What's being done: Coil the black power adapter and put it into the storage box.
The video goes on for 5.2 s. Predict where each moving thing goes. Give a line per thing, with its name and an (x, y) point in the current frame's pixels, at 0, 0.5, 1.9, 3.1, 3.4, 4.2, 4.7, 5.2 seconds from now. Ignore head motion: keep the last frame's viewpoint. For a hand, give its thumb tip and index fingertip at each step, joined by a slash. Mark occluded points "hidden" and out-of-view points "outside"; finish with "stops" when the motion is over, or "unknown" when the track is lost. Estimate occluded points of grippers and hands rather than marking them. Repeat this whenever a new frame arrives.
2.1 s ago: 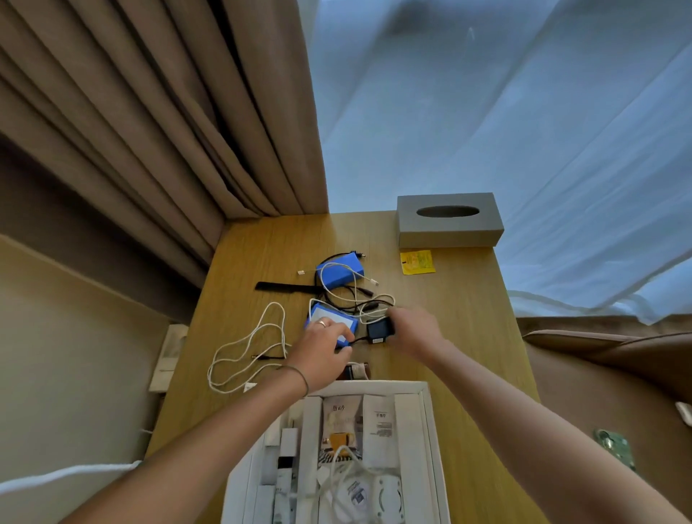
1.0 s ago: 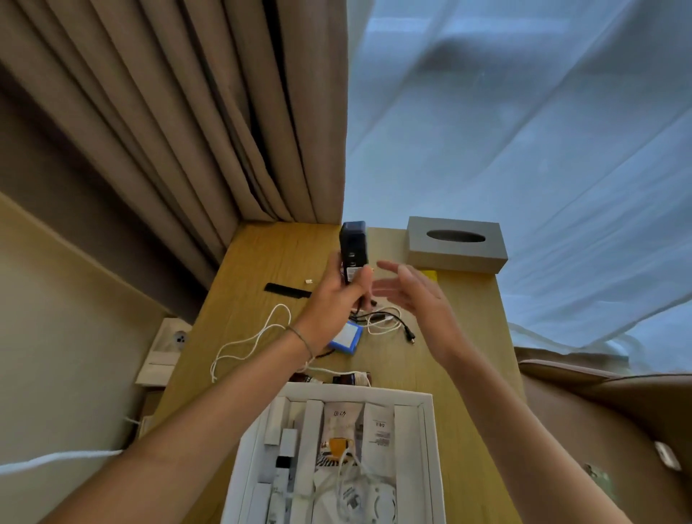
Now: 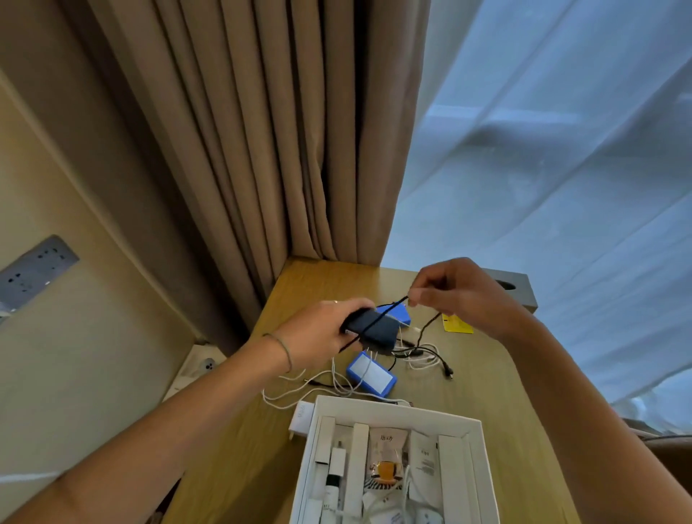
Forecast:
black power adapter with cord: (372, 327) (351, 277) (354, 360) (331, 367) (353, 405) (365, 399) (379, 433) (356, 434)
left hand: (358, 338)/(375, 308) (350, 299)/(344, 267) (335, 376)/(350, 345) (323, 379)/(329, 361) (334, 415)/(360, 380) (362, 422)/(364, 383) (312, 427)/(319, 390) (313, 429)/(319, 397)
right hand: (407, 294)/(410, 304) (352, 338)/(342, 358) (355, 296)/(367, 314) (359, 363)/(351, 376) (356, 373)/(363, 376) (377, 412)/(372, 386) (382, 438)/(386, 421) (358, 440)/(371, 425)

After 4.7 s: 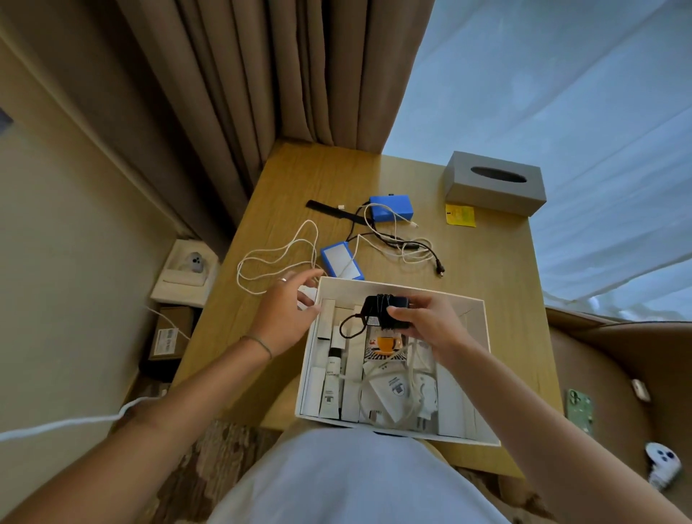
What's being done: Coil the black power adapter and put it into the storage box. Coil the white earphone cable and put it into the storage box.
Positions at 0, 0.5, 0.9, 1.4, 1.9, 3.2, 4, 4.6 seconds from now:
black power adapter with cord: (385, 310) (358, 312) stops
long white cable: (276, 260) (276, 260) (276, 260) (276, 260) (317, 206) outside outside hidden
left hand: (318, 304)/(324, 269) (319, 306)/(324, 276) (318, 306)/(324, 276) (335, 252)/(345, 250) (361, 255)/(353, 256) (292, 81)/(312, 97) (276, 105)/(319, 135) (331, 167)/(318, 230)
right hand: (388, 314)/(391, 300) (361, 317)/(373, 306) (359, 321)/(365, 313) (404, 253)/(395, 253) (409, 252)/(394, 249) (322, 194)/(328, 218) (316, 180)/(315, 215) (356, 176)/(359, 201)

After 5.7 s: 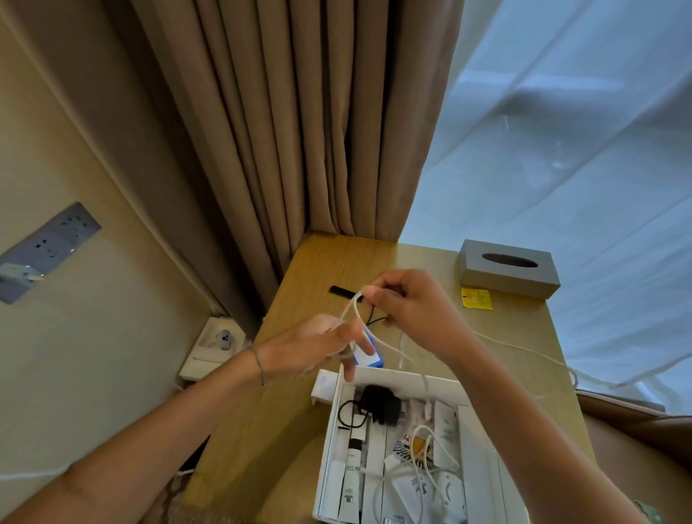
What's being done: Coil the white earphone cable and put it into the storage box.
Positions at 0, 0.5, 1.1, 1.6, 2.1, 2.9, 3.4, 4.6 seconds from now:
long white cable: (356, 312) (331, 312) (325, 323) (356, 333) (335, 330) (395, 382) (406, 408) (441, 482)
left hand: (354, 309)/(372, 351) (334, 289)/(361, 297) (336, 286)/(325, 310) (367, 328)/(376, 351) (318, 296)/(349, 309) (392, 345)/(395, 397) (419, 406)/(409, 432) (437, 479)/(430, 449)
right hand: (363, 289)/(362, 304) (360, 285)/(363, 312) (339, 373)/(343, 390) (372, 325)/(375, 339) (363, 357)/(354, 362) (399, 355)/(396, 360) (431, 380)/(424, 386) (466, 439)/(457, 439)

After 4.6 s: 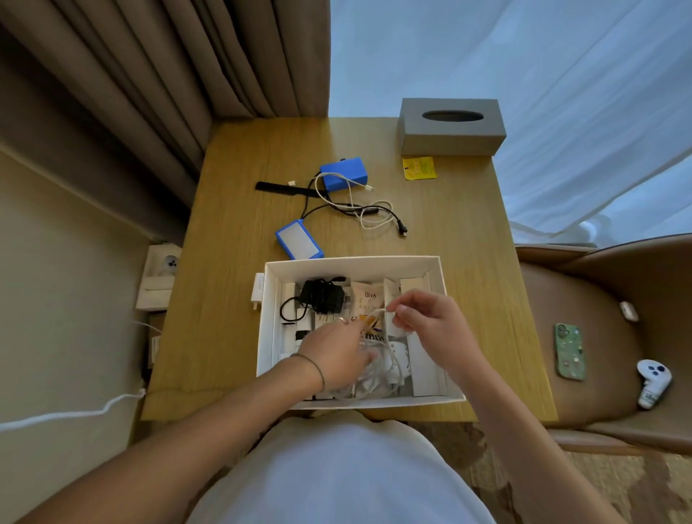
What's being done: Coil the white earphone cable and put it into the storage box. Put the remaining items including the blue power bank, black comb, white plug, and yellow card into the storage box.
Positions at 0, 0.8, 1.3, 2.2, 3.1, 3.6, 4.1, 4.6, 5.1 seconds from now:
long white cable: (373, 351) (349, 344) stops
blue power bank with black leads: (299, 241) (301, 245) (307, 250) (302, 222) (359, 364) (354, 379) stops
left hand: (376, 348)/(371, 324) (274, 245)/(307, 222) (293, 256)/(308, 229) (274, 204)/(268, 166) (331, 267)/(342, 275) (345, 310)/(357, 305) (352, 304)/(361, 300) (363, 334)/(370, 334) (358, 305)/(368, 303)
right hand: (398, 308)/(387, 310) (343, 229)/(333, 220) (344, 230)/(335, 223) (322, 222)/(322, 202) (377, 352)/(373, 339) (369, 363)/(367, 354) (384, 327)/(390, 345) (402, 358)/(404, 356) (383, 278)/(375, 284)

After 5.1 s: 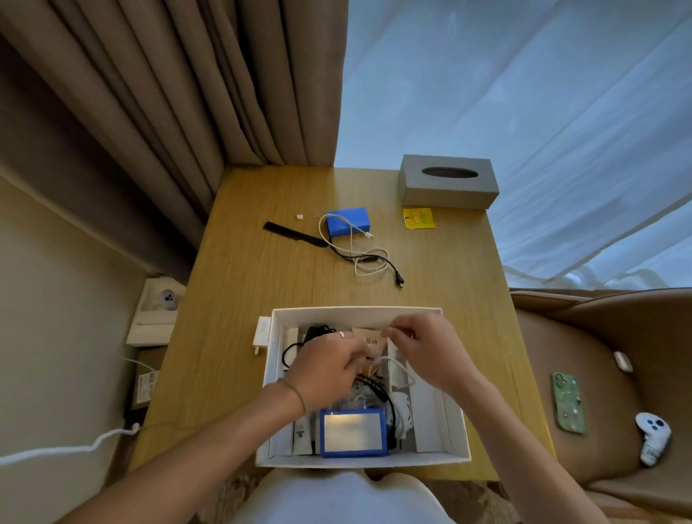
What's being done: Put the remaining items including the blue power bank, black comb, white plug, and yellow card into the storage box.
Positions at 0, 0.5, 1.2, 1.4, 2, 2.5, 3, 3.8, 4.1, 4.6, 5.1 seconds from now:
black comb: (295, 234) (295, 234) (286, 228) (287, 228) (292, 241) (320, 290) (300, 399) (292, 382) stops
white plug: (263, 332) (263, 332) (263, 332) (263, 332) (270, 329) (252, 321) (239, 307) (376, 335) (400, 336) (403, 344) (391, 340)
left hand: (363, 354)/(373, 352) (309, 268)/(320, 262) (248, 301)/(256, 293) (248, 316)/(255, 303) (276, 347)/(272, 308) (275, 330)/(250, 316) (260, 314)/(237, 287) (389, 356)/(380, 314) (413, 353)/(399, 327) (409, 350)/(404, 340) (384, 280)/(383, 285)
right hand: (389, 329)/(380, 334) (374, 256)/(360, 256) (307, 236)/(304, 228) (305, 235)/(304, 231) (300, 255)/(299, 245) (312, 319)/(315, 311) (298, 400)/(303, 409) (421, 344)/(421, 359) (427, 352)/(427, 369) (436, 337)/(432, 349) (427, 263)/(424, 268)

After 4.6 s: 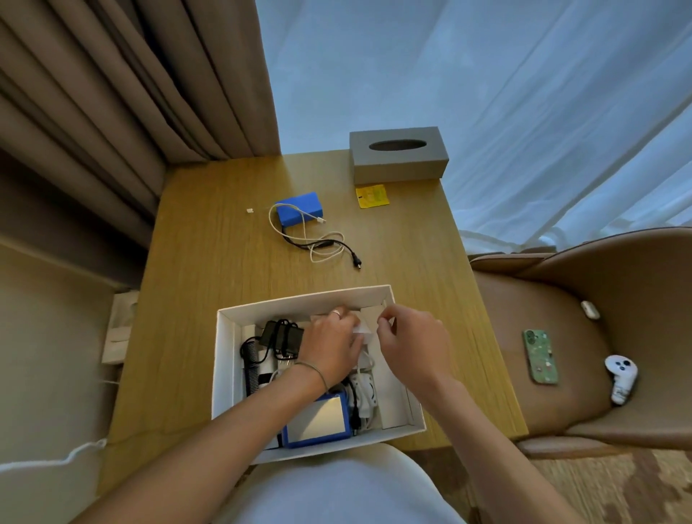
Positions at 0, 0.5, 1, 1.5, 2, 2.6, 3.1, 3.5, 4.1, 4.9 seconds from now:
blue power bank with black leads: (298, 210) (298, 210) (298, 210) (301, 200) (323, 231) (309, 259) (276, 270) (251, 278) (260, 354) (255, 421)
short white USB cable: (308, 236) (308, 236) (308, 236) (311, 231) (339, 214) (332, 213) stops
left hand: (363, 332)/(359, 323) (321, 266)/(323, 272) (291, 257)/(300, 260) (302, 240)/(300, 208) (327, 245)/(318, 217) (328, 234)/(317, 240) (293, 201)/(312, 252) (246, 194)/(288, 251) (277, 309)/(270, 324) (268, 381)/(261, 379)
right hand: (383, 316)/(381, 329) (370, 242)/(368, 249) (361, 247)/(361, 246) (320, 220)/(317, 230) (329, 157)/(311, 163) (400, 141)/(380, 147) (321, 219)/(308, 175) (312, 229)/(317, 248) (344, 321)/(324, 322) (332, 365)/(323, 361)

